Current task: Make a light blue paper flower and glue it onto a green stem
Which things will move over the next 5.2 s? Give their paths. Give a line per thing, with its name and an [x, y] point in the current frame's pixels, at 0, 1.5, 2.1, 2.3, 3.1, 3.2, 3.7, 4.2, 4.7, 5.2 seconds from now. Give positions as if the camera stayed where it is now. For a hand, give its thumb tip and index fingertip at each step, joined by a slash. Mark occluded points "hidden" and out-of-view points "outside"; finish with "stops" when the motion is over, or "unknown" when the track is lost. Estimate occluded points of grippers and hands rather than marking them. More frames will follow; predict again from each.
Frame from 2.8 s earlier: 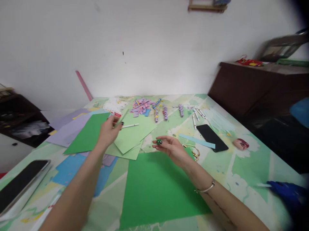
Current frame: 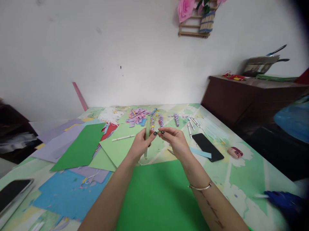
light green dotted paper tube: [147, 137] [141, 133] [147, 136] [147, 137] [154, 136] [154, 136] [154, 133] [134, 136] [120, 131] [114, 131]
curled dark green paper strip: [157, 133] [159, 137] [163, 135] [162, 134] [162, 132] [161, 132] [159, 132] [149, 128] [140, 127] [122, 129]
left hand: [157, 133]/[155, 133] [145, 125]/[148, 129] [157, 132]/[153, 134] [152, 129]/[155, 132] [160, 138]/[161, 127] [159, 138]/[163, 128] [158, 135]/[157, 124] [139, 127]/[136, 117] [124, 124]/[119, 114] [119, 124]/[112, 114]
right hand: [163, 133]/[160, 129] [159, 135]/[155, 131] [163, 131]/[164, 129] [163, 131]/[164, 129] [163, 131]/[163, 133] [163, 131]/[163, 133] [162, 132]/[162, 131] [161, 137]/[161, 137] [160, 141]/[160, 141] [162, 141]/[160, 142]

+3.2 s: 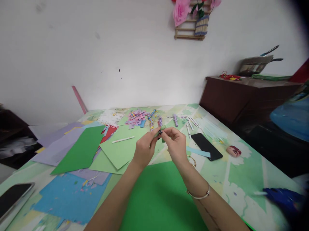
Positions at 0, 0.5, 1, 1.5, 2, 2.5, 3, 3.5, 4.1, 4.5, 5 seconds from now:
light green dotted paper tube: [153, 137] [152, 134] [134, 137] [120, 133] [114, 133] [138, 140] [127, 136] [115, 134] [113, 133] [129, 136] [143, 139]
curled dark green paper strip: [160, 133] [157, 132] [148, 129] [139, 129] [121, 131] [148, 136] [142, 129] [136, 131] [138, 131] [145, 135] [148, 139]
left hand: [158, 138]/[161, 129] [157, 136]/[155, 125] [138, 129]/[135, 119] [124, 126]/[118, 116] [118, 126]/[112, 116] [144, 132]/[142, 120] [129, 127]/[126, 117] [117, 126]/[111, 116] [113, 124]/[108, 120] [130, 128]/[127, 120] [145, 132]/[143, 122]
right hand: [162, 131]/[162, 134] [161, 132]/[160, 131] [160, 138]/[160, 137] [159, 142]/[158, 141] [160, 141]/[159, 142] [151, 143]/[150, 130] [158, 140]/[157, 140] [159, 146]/[159, 147] [165, 142]/[166, 144] [167, 140]/[167, 141] [156, 141]/[152, 134]

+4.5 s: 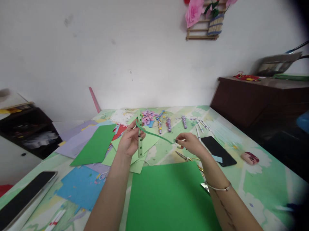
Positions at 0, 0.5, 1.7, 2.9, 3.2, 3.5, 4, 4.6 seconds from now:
light green dotted paper tube: [140, 135] [154, 139] [164, 143] [165, 144] [166, 145] [167, 146] [167, 146] [164, 144]
curled dark green paper strip: [155, 135] [159, 139] [165, 138] [169, 143] [170, 147] [172, 149] [172, 147] [168, 142]
left hand: [141, 127]/[139, 119] [156, 132]/[154, 123] [167, 139]/[165, 131] [166, 138]/[165, 128] [168, 140]/[167, 130] [169, 141]/[170, 131] [170, 141]/[170, 130] [166, 135]/[165, 126]
right hand: [177, 141]/[176, 142] [166, 141]/[163, 134] [166, 140]/[164, 140] [175, 133]/[173, 131] [175, 132]/[173, 132] [176, 131]/[175, 132] [175, 131]/[174, 131] [171, 138]/[172, 131]

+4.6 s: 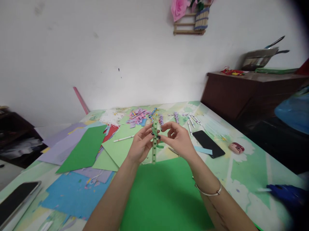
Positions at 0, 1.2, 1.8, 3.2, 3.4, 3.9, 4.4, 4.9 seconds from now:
light green dotted paper tube: [154, 142] [151, 138] [152, 139] [154, 138] [155, 139] [155, 138] [154, 137] [150, 135]
curled dark green paper strip: [158, 140] [155, 135] [155, 133] [152, 138] [154, 136] [155, 137] [154, 135] [150, 133]
left hand: [155, 133]/[154, 124] [151, 130]/[149, 121] [152, 131]/[150, 122] [154, 132]/[152, 123] [155, 132]/[153, 124] [156, 133]/[154, 124] [154, 132]/[153, 124] [150, 129]/[147, 121]
right hand: [160, 135]/[162, 129] [161, 134]/[154, 130] [155, 137]/[154, 133] [151, 145]/[156, 130] [150, 144]/[156, 130] [155, 144]/[155, 130] [155, 144]/[155, 129] [155, 150]/[152, 131]

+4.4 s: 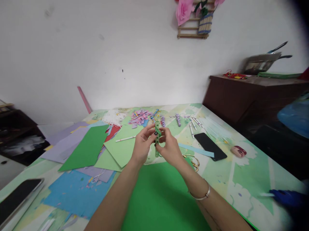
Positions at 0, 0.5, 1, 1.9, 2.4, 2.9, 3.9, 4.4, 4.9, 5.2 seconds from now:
light green dotted paper tube: [157, 138] [153, 136] [143, 133] [145, 133] [140, 131] stops
curled dark green paper strip: [157, 136] [153, 134] [147, 139] [148, 139] [143, 136] [144, 136] [142, 135] [142, 136] stops
left hand: [158, 133]/[156, 125] [153, 130]/[150, 122] [141, 127]/[137, 119] [142, 127]/[138, 119] [136, 125]/[130, 119] [135, 126]/[128, 121] [135, 125]/[127, 120] [133, 125]/[126, 120] [134, 125]/[127, 119] [135, 125]/[129, 119]
right hand: [158, 145]/[158, 130] [157, 150]/[155, 132] [162, 144]/[157, 136] [157, 144]/[154, 142] [160, 138]/[161, 139] [155, 148]/[144, 147] [151, 148]/[147, 147] [151, 151]/[146, 151] [159, 144]/[152, 136] [160, 141]/[155, 139]

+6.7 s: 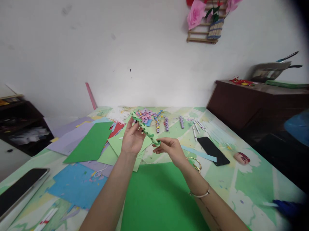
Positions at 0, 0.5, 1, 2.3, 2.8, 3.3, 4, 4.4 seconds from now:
light green dotted paper tube: [145, 129] [144, 130] [145, 130] [150, 132] [152, 132] [152, 132] [152, 138] [153, 139]
curled dark green paper strip: [148, 134] [148, 135] [148, 135] [151, 136] [153, 136] [154, 136] [153, 142] [153, 142]
left hand: [139, 122]/[134, 116] [138, 122]/[134, 116] [140, 123]/[135, 115] [147, 125]/[142, 116] [149, 126]/[144, 117] [149, 126]/[145, 117] [151, 131]/[149, 124] [152, 132]/[150, 125]
right hand: [158, 142]/[155, 142] [157, 146]/[153, 144] [157, 144]/[154, 146] [155, 145]/[154, 149] [156, 143]/[154, 148] [156, 142]/[154, 148] [153, 146]/[152, 152] [154, 146]/[152, 152]

